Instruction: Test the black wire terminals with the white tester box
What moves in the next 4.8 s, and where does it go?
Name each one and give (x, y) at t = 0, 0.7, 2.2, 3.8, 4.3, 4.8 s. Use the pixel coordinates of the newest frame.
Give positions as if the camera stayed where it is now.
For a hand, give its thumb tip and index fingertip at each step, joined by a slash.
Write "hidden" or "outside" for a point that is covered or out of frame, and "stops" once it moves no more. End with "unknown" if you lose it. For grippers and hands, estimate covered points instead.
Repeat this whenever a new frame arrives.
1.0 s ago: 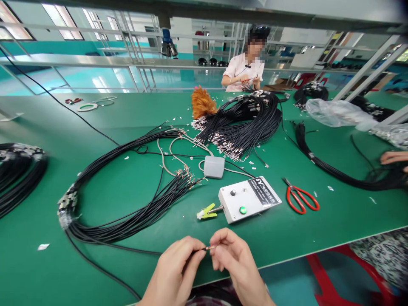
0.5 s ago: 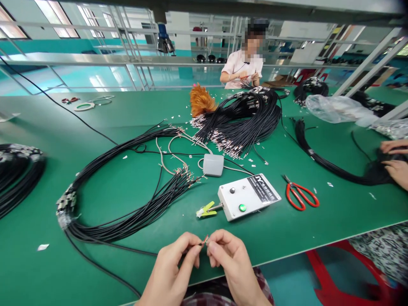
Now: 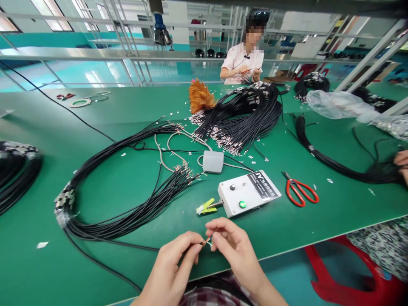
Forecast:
black wire with stripped end: (129, 245) (130, 244) (141, 239) (141, 235) (132, 238) (130, 239)
left hand: (200, 244)/(204, 254) (201, 246)/(204, 257) (200, 254)/(207, 269) unknown
right hand: (213, 235)/(205, 232) (208, 241)/(210, 246) (212, 260)/(211, 267) (200, 253)/(197, 261) (202, 238)/(200, 247) (202, 235)/(194, 234)

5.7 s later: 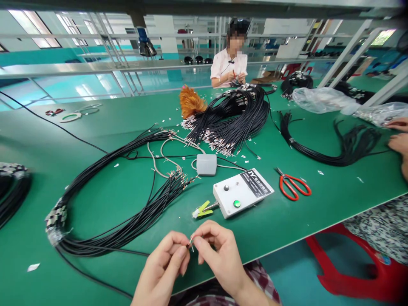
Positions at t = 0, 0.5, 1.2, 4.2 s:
black wire with stripped end: (124, 251) (122, 251) (108, 254) (75, 276)
red-handled scissors: (291, 185) (291, 185) (291, 185) (193, 255)
left hand: (188, 241)/(189, 249) (186, 241)/(188, 247) (167, 240)/(170, 251) (140, 242)/(145, 260)
right hand: (192, 238)/(192, 243) (192, 241)/(192, 250) (173, 245)/(169, 253) (195, 270)/(200, 250)

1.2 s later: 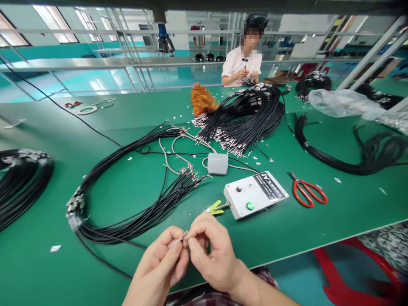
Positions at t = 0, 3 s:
black wire with stripped end: (129, 243) (99, 261)
red-handled scissors: (306, 190) (207, 252)
left hand: (184, 235)/(184, 246) (158, 234)/(162, 252)
right hand: (189, 241)/(186, 248) (207, 267)/(213, 247)

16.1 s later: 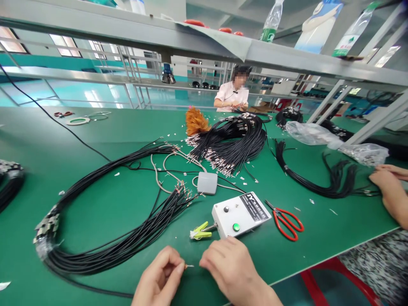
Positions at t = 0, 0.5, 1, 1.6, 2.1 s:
black wire with stripped end: (105, 292) (112, 287) (108, 286) (119, 275) (126, 272)
left hand: (184, 257)/(181, 274) (191, 258)/(185, 272) (193, 251)/(185, 263) (192, 231)/(185, 242) (194, 232)/(187, 242)
right hand: (204, 260)/(206, 269) (198, 253)/(204, 268) (201, 249)/(205, 260) (205, 227)/(208, 231) (202, 235)/(205, 229)

